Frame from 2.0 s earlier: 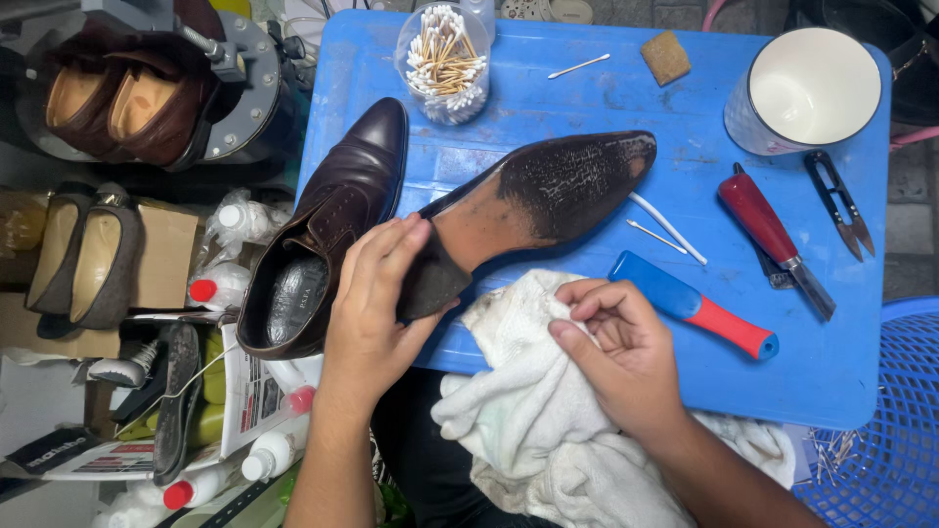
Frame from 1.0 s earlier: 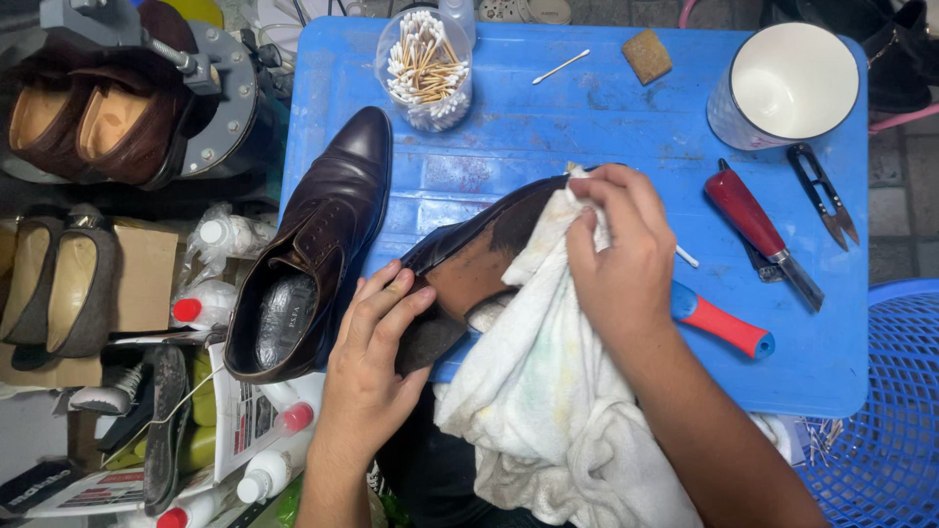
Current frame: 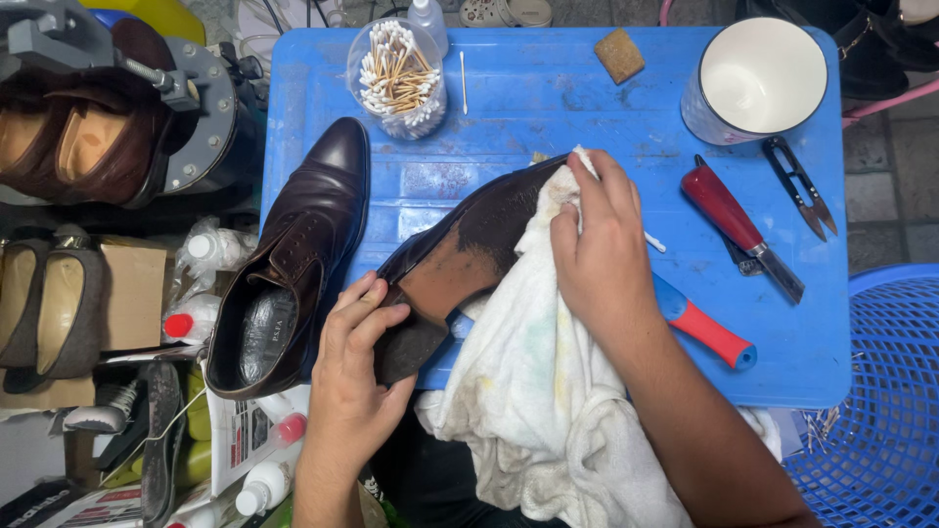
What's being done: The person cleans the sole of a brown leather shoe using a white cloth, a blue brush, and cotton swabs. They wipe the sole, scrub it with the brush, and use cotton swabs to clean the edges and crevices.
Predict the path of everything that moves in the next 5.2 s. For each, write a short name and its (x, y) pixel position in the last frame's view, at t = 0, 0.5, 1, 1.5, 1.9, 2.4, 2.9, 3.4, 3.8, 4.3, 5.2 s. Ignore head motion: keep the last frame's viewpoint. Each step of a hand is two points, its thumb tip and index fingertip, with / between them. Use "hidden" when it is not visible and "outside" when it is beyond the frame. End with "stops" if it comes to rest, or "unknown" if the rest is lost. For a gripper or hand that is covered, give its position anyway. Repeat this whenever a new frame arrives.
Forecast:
brown leather dress shoe: (469, 252) (464, 250) (468, 237) (482, 241) (479, 239) (524, 241) (440, 222) (455, 297) (486, 307) (512, 321) (487, 250)
white cloth: (536, 352) (524, 377) (510, 440) (508, 457) (546, 474) stops
blue brush with red handle: (682, 311) (682, 311) (682, 311) (682, 311) (668, 313) (853, 141) (772, 75) (767, 64) (795, 51) (786, 80) (589, 238)
left hand: (414, 366)/(399, 307) (406, 358)/(366, 276) (409, 355)/(365, 246) (483, 282)/(446, 176) (483, 309)/(426, 210) (512, 306)/(504, 132) (481, 258)/(291, 113) (451, 297)/(397, 267) (421, 401)/(407, 348) (533, 384)/(537, 313) (529, 285)/(467, 205)
right hand: (567, 207)/(574, 158) (542, 253)/(541, 202) outside/(414, 525) outside/(478, 527) (647, 349)/(669, 300) (838, 186)/(889, 138) (802, 88)/(783, 65) (788, 94)/(785, 60) (821, 87)/(827, 46) (829, 70)/(792, 83) (583, 279)/(585, 240)

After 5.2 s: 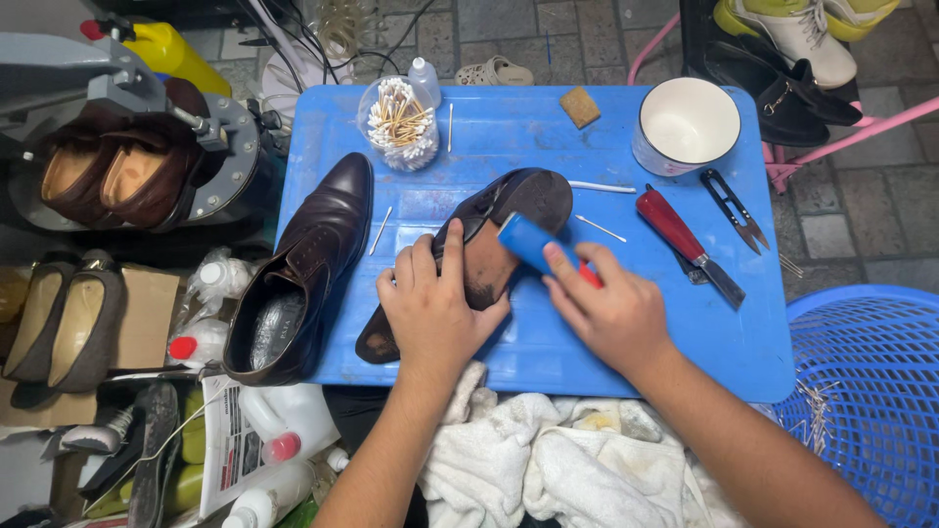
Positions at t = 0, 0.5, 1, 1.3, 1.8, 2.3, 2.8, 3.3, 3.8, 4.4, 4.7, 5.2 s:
blue brush with red handle: (555, 257) (540, 248) (586, 231) (576, 242) (603, 234) (565, 229) (540, 259) (557, 235) (581, 220) (572, 218) (553, 223) (594, 221)
right hand: (550, 286)/(548, 249) (532, 276)/(536, 239) (575, 243)/(591, 212) (563, 259)/(579, 231) (589, 247)/(609, 220) (554, 245)/(566, 213) (529, 283)/(535, 250) (546, 257)/(562, 221) (563, 233)/(587, 199) (555, 234)/(575, 200) (540, 243)/(556, 211) (577, 234)/(601, 202)

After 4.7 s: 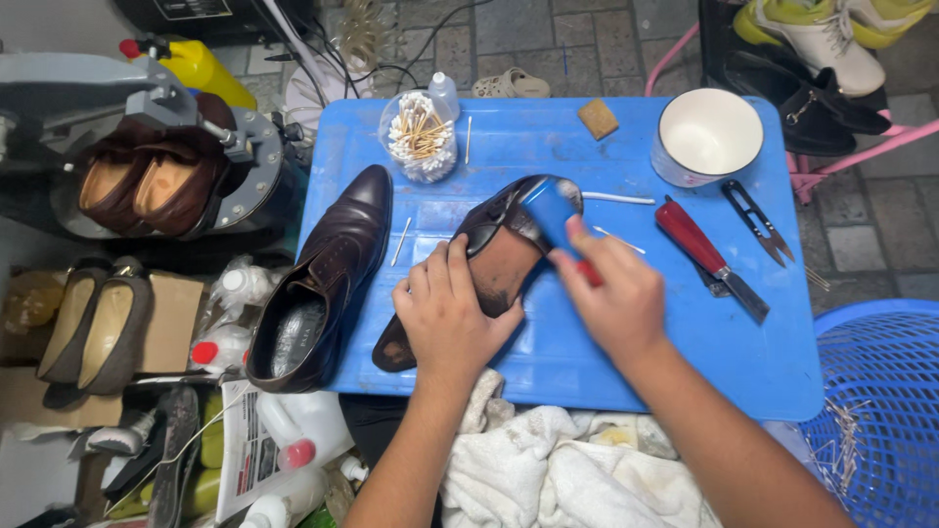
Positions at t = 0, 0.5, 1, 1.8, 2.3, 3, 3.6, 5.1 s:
brown leather dress shoe: (478, 268) (487, 275) (492, 273) (488, 276) (480, 285) (477, 292) (479, 289) (475, 296)
blue brush with red handle: (568, 238) (609, 235) (679, 178) (716, 157) (592, 267) (594, 260) (606, 260) (560, 284)
left hand: (516, 299)/(459, 237) (524, 306)/(469, 242) (521, 299)/(470, 243) (521, 304)/(473, 239) (517, 319)/(474, 250) (513, 318)/(470, 254) (516, 321)/(472, 254) (510, 323)/(465, 258)
right hand: (555, 257)/(571, 226) (593, 248)/(617, 217) (654, 197)/(682, 157) (699, 185)/(719, 136) (580, 292)/(594, 259) (581, 278)/(595, 248) (587, 277)/(606, 245) (560, 304)/(566, 268)

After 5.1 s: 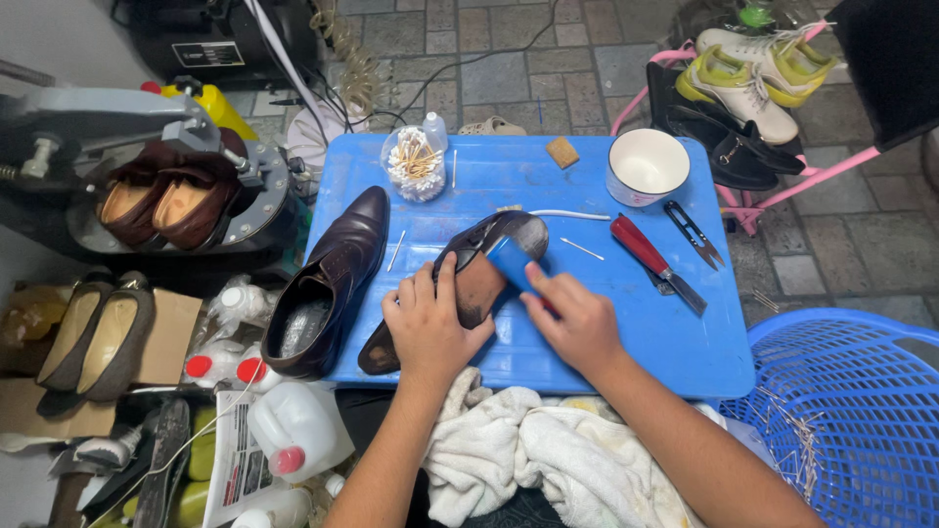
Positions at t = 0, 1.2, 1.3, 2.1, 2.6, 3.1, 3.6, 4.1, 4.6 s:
blue brush with red handle: (528, 277) (534, 256) (538, 248) (571, 250) (552, 251) (524, 252) (509, 258) (580, 246) (592, 258)
left hand: (488, 314)/(449, 255) (484, 310)/(446, 252) (484, 313)/(446, 254) (485, 317)/(445, 255) (484, 316)/(443, 254) (482, 310)/(443, 252) (483, 310)/(443, 251) (482, 310)/(441, 249) (475, 303)/(434, 244)
right hand: (528, 295)/(532, 263) (541, 274)/(549, 244) (533, 277)/(539, 246) (548, 280)/(559, 249) (536, 282)/(542, 249) (526, 275)/(532, 241) (517, 286)/(521, 251) (568, 275)/(589, 247) (586, 311)/(598, 282)

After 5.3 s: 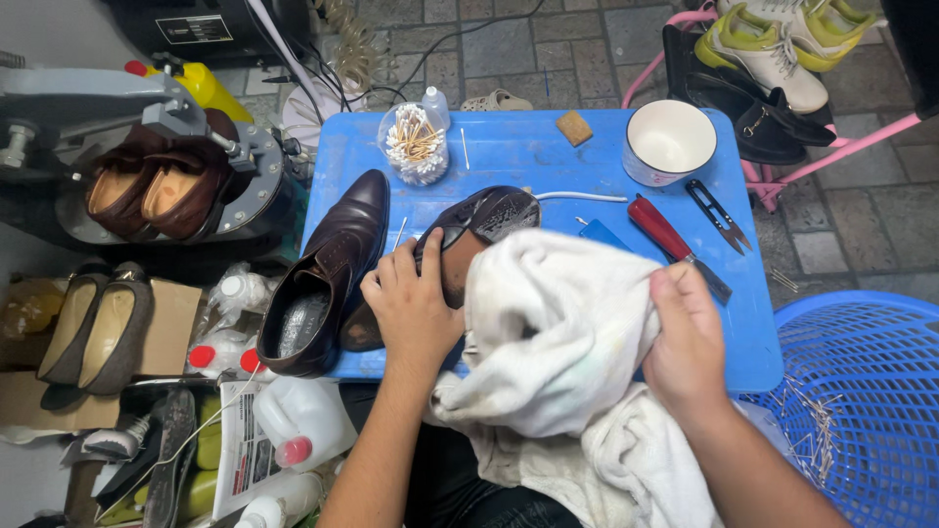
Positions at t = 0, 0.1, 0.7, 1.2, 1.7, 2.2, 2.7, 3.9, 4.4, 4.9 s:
brown leather dress shoe: (448, 261) (444, 261) (447, 262) (446, 260) (442, 260) (443, 260) (443, 260) (449, 264) (449, 248) (462, 222)
white cloth: (558, 345) (560, 331) (510, 385) (521, 332) (517, 351) (520, 358) (514, 362) (523, 363) (506, 387) (489, 435)
left hand: (477, 277)/(434, 227) (487, 286)/(432, 230) (437, 280)/(433, 231) (480, 275)/(437, 229) (481, 283)/(434, 228) (486, 287)/(433, 230) (462, 275)/(434, 227) (484, 293)/(437, 232) (484, 287)/(425, 224) (457, 263)/(448, 229)
right hand: (652, 279)/(647, 293) (659, 264)/(663, 265) (477, 335)/(480, 300) (509, 236)/(529, 181) (490, 293)/(467, 263) (501, 294)/(494, 253) (482, 294)/(482, 242) (520, 278)/(519, 237) (501, 342)/(492, 305) (472, 404)/(464, 374)

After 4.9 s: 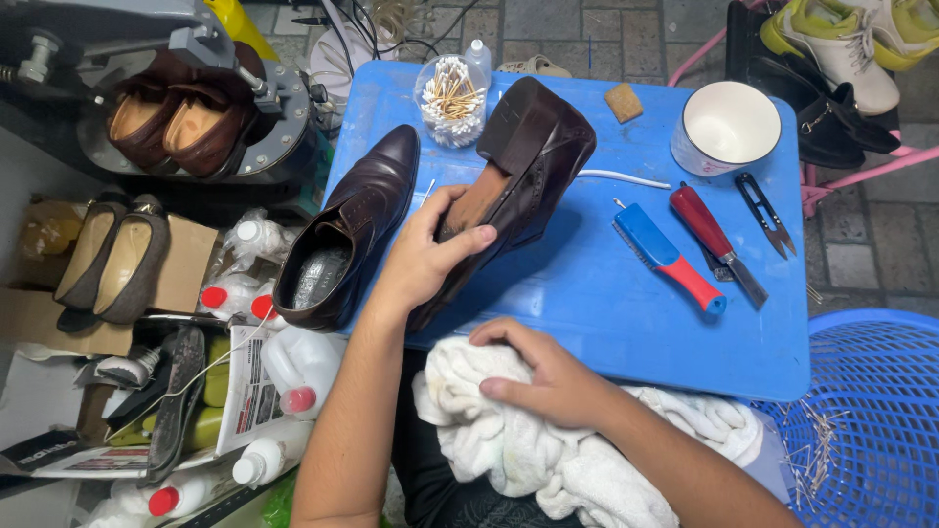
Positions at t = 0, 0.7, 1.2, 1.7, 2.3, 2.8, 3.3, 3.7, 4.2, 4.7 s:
brown leather dress shoe: (499, 191) (517, 253) (514, 233) (504, 248) (517, 246) (506, 236) (494, 231) (489, 231) (492, 230) (492, 220)
white cloth: (511, 422) (531, 414) (531, 414) (531, 414) (531, 414) (531, 414) (529, 371) (540, 336) (523, 385) (525, 416)
left hand: (489, 236)/(481, 197) (545, 263)/(488, 257) (568, 238)/(497, 192) (563, 263)/(551, 210) (421, 234)/(434, 256) (508, 296)/(487, 189) (498, 291)/(489, 189) (485, 290)/(489, 189) (466, 290)/(484, 187) (483, 261)/(469, 169)
right hand: (489, 384)/(482, 352) (515, 304)/(536, 236) (587, 258)/(580, 217) (592, 264)/(618, 197) (590, 249)/(616, 205) (561, 262)/(629, 213) (565, 318)/(555, 304) (583, 244)/(574, 223) (514, 330)/(501, 292) (557, 272)/(560, 263)

